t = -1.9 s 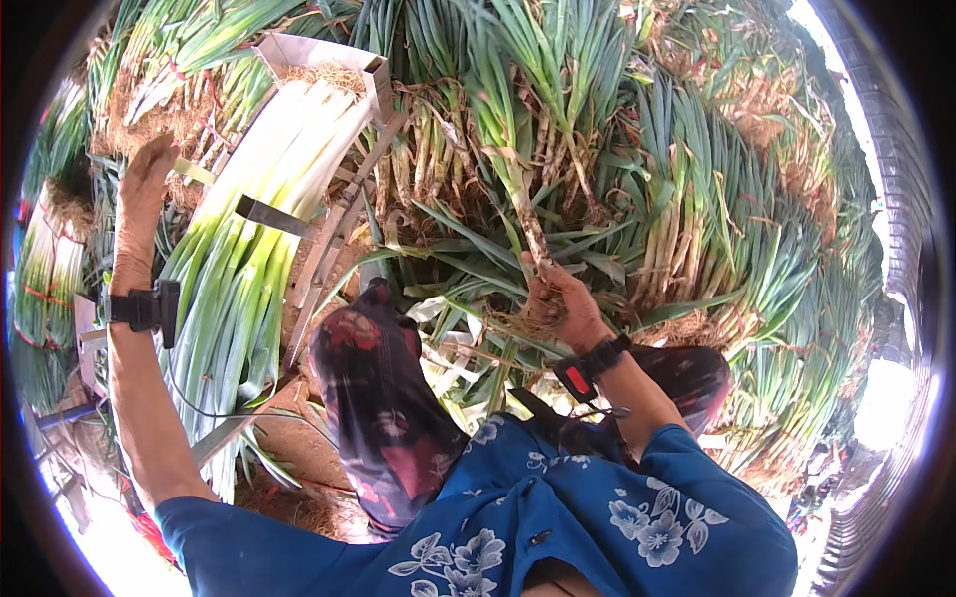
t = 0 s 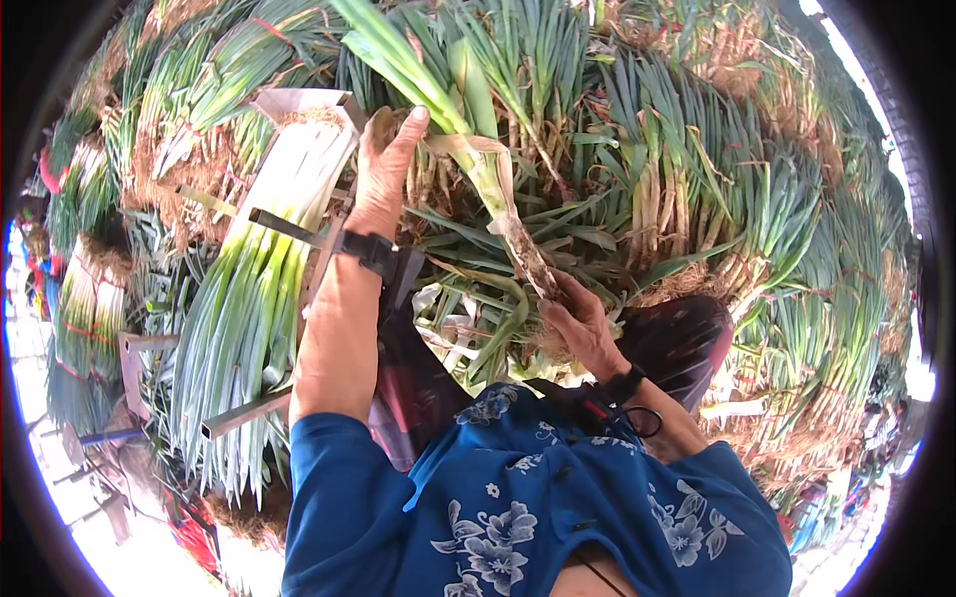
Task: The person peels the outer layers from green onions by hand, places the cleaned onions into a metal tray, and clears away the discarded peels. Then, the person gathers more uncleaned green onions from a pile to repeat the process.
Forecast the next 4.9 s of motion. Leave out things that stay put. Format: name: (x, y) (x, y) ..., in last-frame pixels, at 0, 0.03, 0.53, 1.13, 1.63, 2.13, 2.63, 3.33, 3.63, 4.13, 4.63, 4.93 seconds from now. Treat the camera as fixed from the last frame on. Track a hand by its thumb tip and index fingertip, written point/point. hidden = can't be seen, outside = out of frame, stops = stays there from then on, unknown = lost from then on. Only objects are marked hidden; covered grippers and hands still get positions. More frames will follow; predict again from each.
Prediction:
long green onion: (462, 146) (457, 150) (442, 172) (447, 176) (393, 156) (405, 160) (440, 179) (434, 175) (403, 169) (454, 164) (481, 188) (484, 193)
left hand: (429, 122)/(406, 119) (425, 117)/(397, 109) (416, 115)/(407, 105) (420, 133)/(432, 141) (352, 119)/(357, 126) (382, 117)/(390, 119) (433, 133)/(443, 125) (415, 117)/(433, 116) (384, 120)/(393, 120) (447, 119)/(449, 123) (462, 119)/(474, 119) (473, 127)/(469, 114)
right hand: (546, 301)/(539, 274) (544, 305)/(540, 273) (471, 212)/(469, 195) (467, 168)/(464, 164) (579, 185)/(564, 173) (594, 249)/(588, 258) (453, 167)/(463, 159) (493, 190)/(492, 179) (750, 182)/(738, 183) (470, 222)/(482, 203) (510, 216)/(480, 218) (500, 206)/(503, 198)

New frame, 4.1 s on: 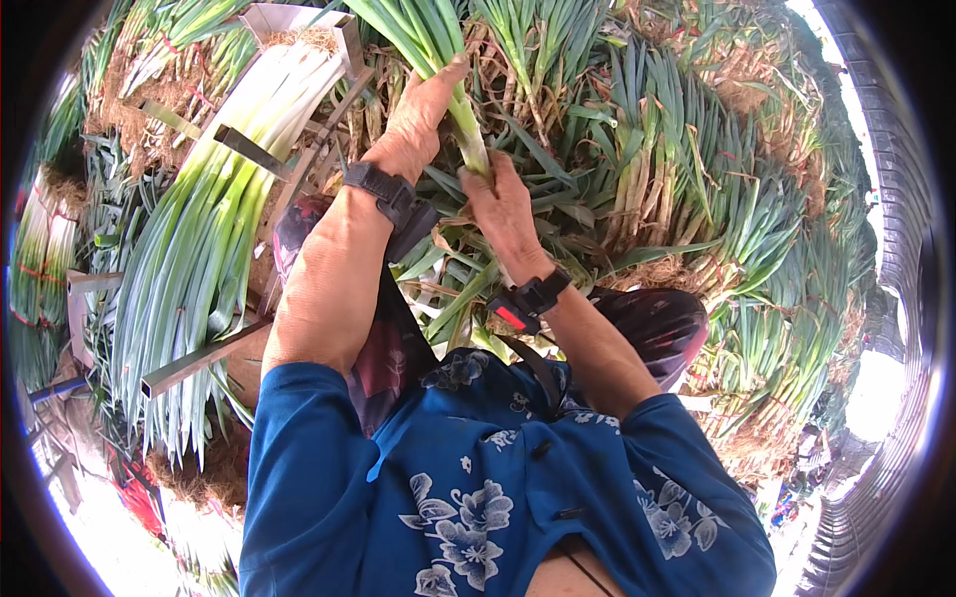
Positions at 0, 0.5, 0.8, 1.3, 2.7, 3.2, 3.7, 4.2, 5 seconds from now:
long green onion: (459, 107) (491, 138) (490, 144) (472, 127) (418, 103) (439, 116) (403, 106) (465, 119) (191, 224)
left hand: (466, 58)/(461, 63) (489, 59)/(497, 64) (498, 71)/(492, 57) (482, 58)/(473, 53) (395, 46)/(407, 46) (436, 61)/(445, 55) (384, 41)/(390, 46) (422, 32)/(448, 38) unknown
right hand: (463, 173)/(477, 155) (518, 174)/(480, 169) (503, 161)/(506, 153) (499, 167)/(508, 156) (510, 134)/(503, 115) (452, 86)/(456, 75) (608, 190)/(610, 194) (508, 231)/(493, 216) (384, 195)/(390, 161)

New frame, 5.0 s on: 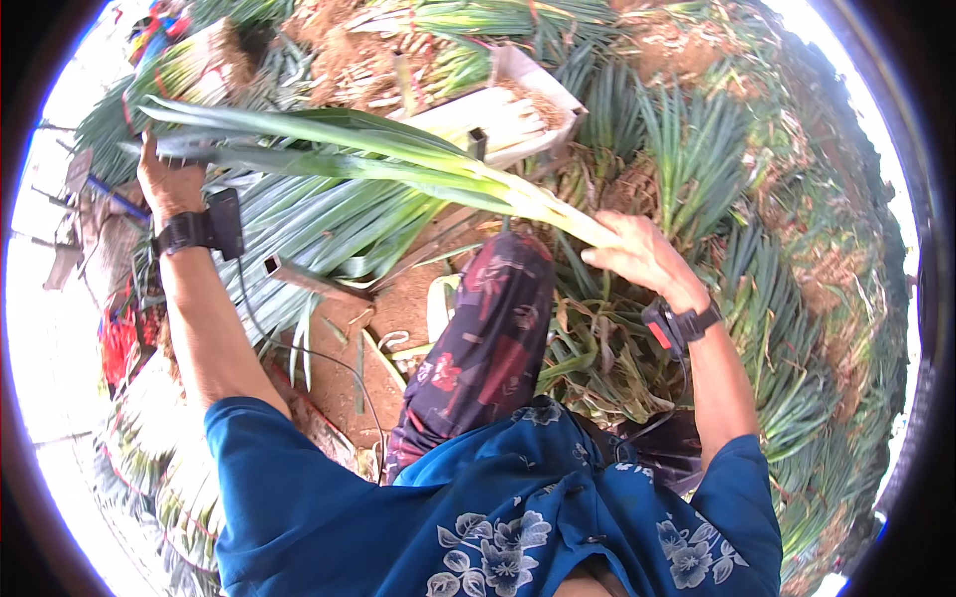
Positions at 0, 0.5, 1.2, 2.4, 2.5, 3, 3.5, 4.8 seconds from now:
long green onion: (456, 176) (430, 178) (412, 109) hidden hidden hidden hidden hidden
green onion with curved stalk: hidden hidden hidden (606, 185) (612, 179) (610, 169) (657, 232) (667, 297)
left hand: (148, 140)/(164, 126) (455, 207)/(475, 167) (411, 124)/(394, 113) (443, 151)/(437, 127) (454, 152)/(447, 128) (447, 153)/(441, 129) (448, 103)/(445, 90) unknown
right hand: (592, 258)/(602, 239) (526, 196)/(522, 165) (604, 308)/(600, 301) (594, 235)/(589, 239) (594, 215)/(591, 218) (594, 201)/(598, 208) (638, 292)/(625, 295) (667, 360)/(645, 357)

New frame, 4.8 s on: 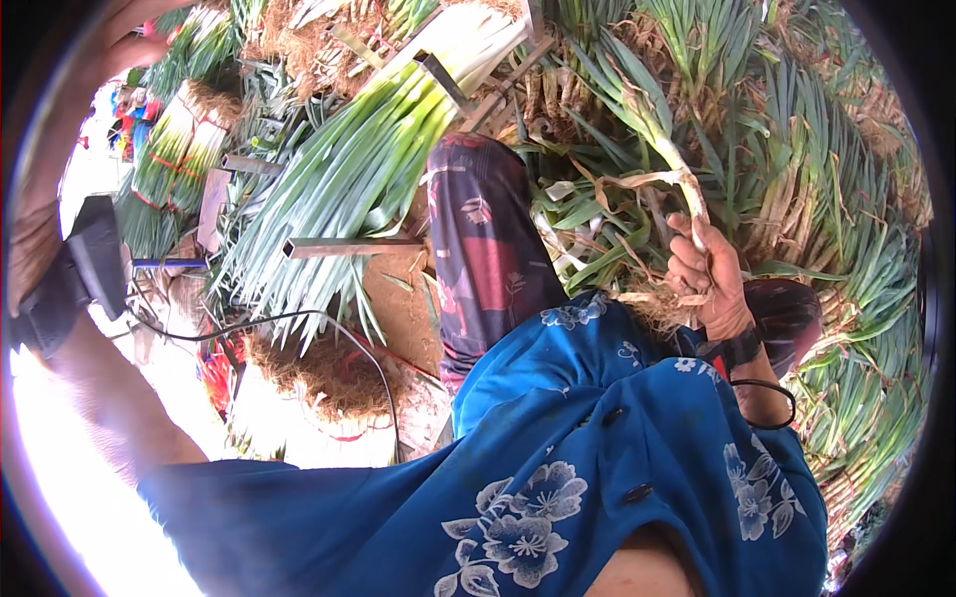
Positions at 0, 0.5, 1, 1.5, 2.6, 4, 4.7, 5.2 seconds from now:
green onion with curved stalk: (660, 142) (668, 144) (694, 146) (687, 101) (681, 84) (627, 47) (577, 23) (646, 71)
right hand: (700, 219)/(672, 222) (699, 249)/(670, 253) (704, 232)/(678, 232) (706, 155)/(690, 158) (686, 222)/(671, 216) (678, 89)/(674, 93) (724, 216)/(723, 212) (659, 63)/(671, 75)

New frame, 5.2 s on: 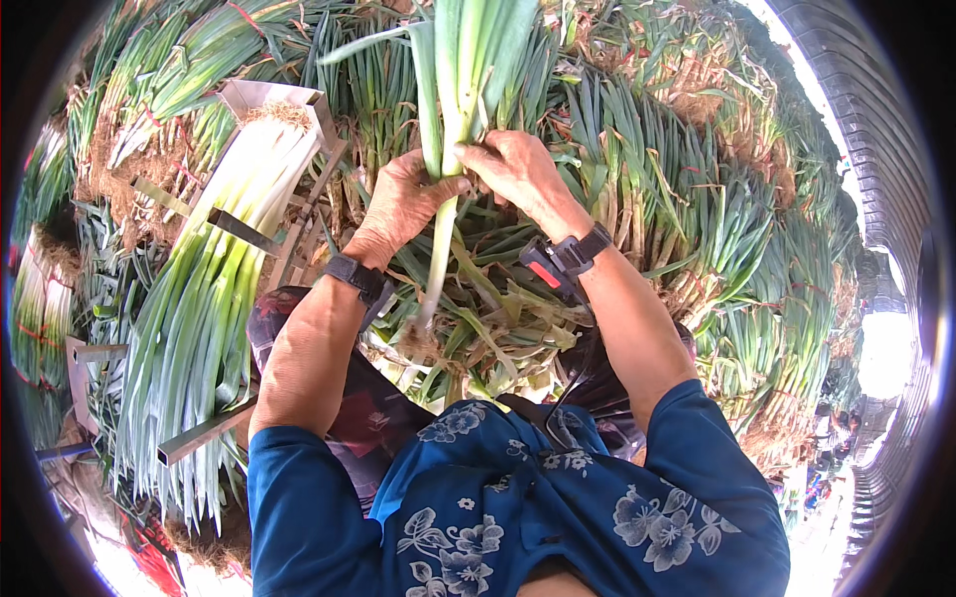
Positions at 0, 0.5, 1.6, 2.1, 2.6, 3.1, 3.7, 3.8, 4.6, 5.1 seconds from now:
green onion with curved stalk: (450, 167) (439, 171) (465, 141) (416, 161) (320, 144) (418, 161) (417, 176) (414, 175) (391, 163) (301, 163)
left hand: (466, 184)/(463, 165) (458, 159)/(457, 149) (460, 182)/(468, 181) (385, 101)/(427, 109) (280, 101)/(287, 97) (415, 127)/(426, 126) (419, 129)/(424, 127) (418, 126)/(422, 125) (397, 115)/(383, 113) (252, 110)/(240, 117)
right hand: (463, 153)/(477, 158) (535, 214)/(531, 210) (482, 211)/(470, 184) (446, 227)/(427, 229) (554, 329)/(561, 325) (424, 170)/(421, 152) (420, 176)/(417, 164) (417, 177)/(417, 161) (433, 246)/(449, 241) (521, 275)/(515, 270)

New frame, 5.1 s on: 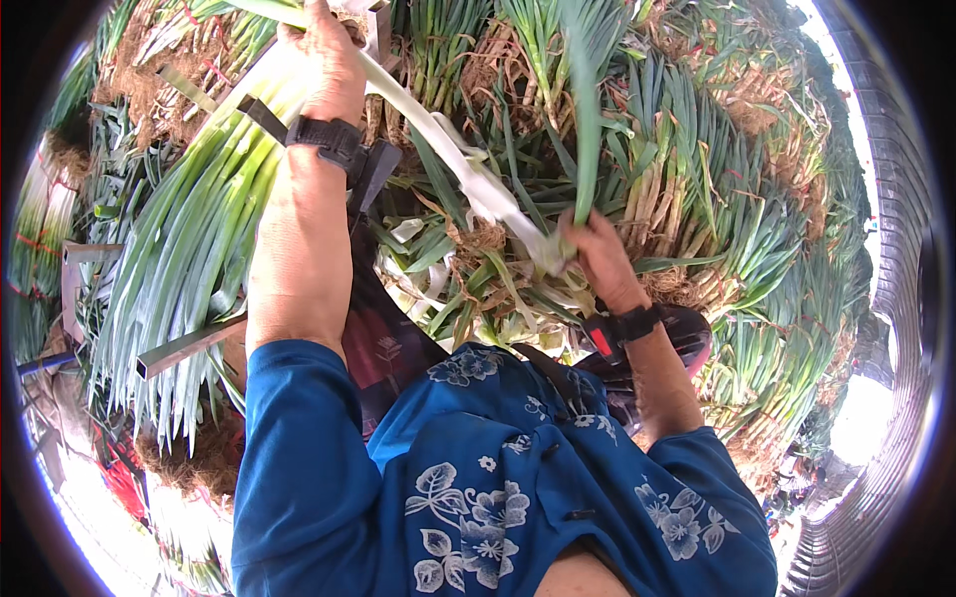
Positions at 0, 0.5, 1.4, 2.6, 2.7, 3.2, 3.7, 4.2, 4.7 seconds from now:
green onion with curved stalk: (358, 63) (412, 63) (360, 71) (424, 85) (441, 90) (484, 98) (354, 80) (362, 74) (392, 82)
left hand: outside/(300, 6) outside/(420, 16) outside/(326, 11) outside/(373, 15) outside/(396, 18) (421, 1)/(444, 32) outside/(344, 21) outside/(371, 16) (405, 10)/(407, 15)
right hand: (567, 227)/(560, 220) (492, 148)/(466, 160) (506, 264)/(508, 244) (602, 324)/(580, 288) (602, 334)/(581, 294) (625, 375)/(606, 330) (637, 392)/(621, 366) (568, 287)/(563, 254) (641, 209)/(653, 211)

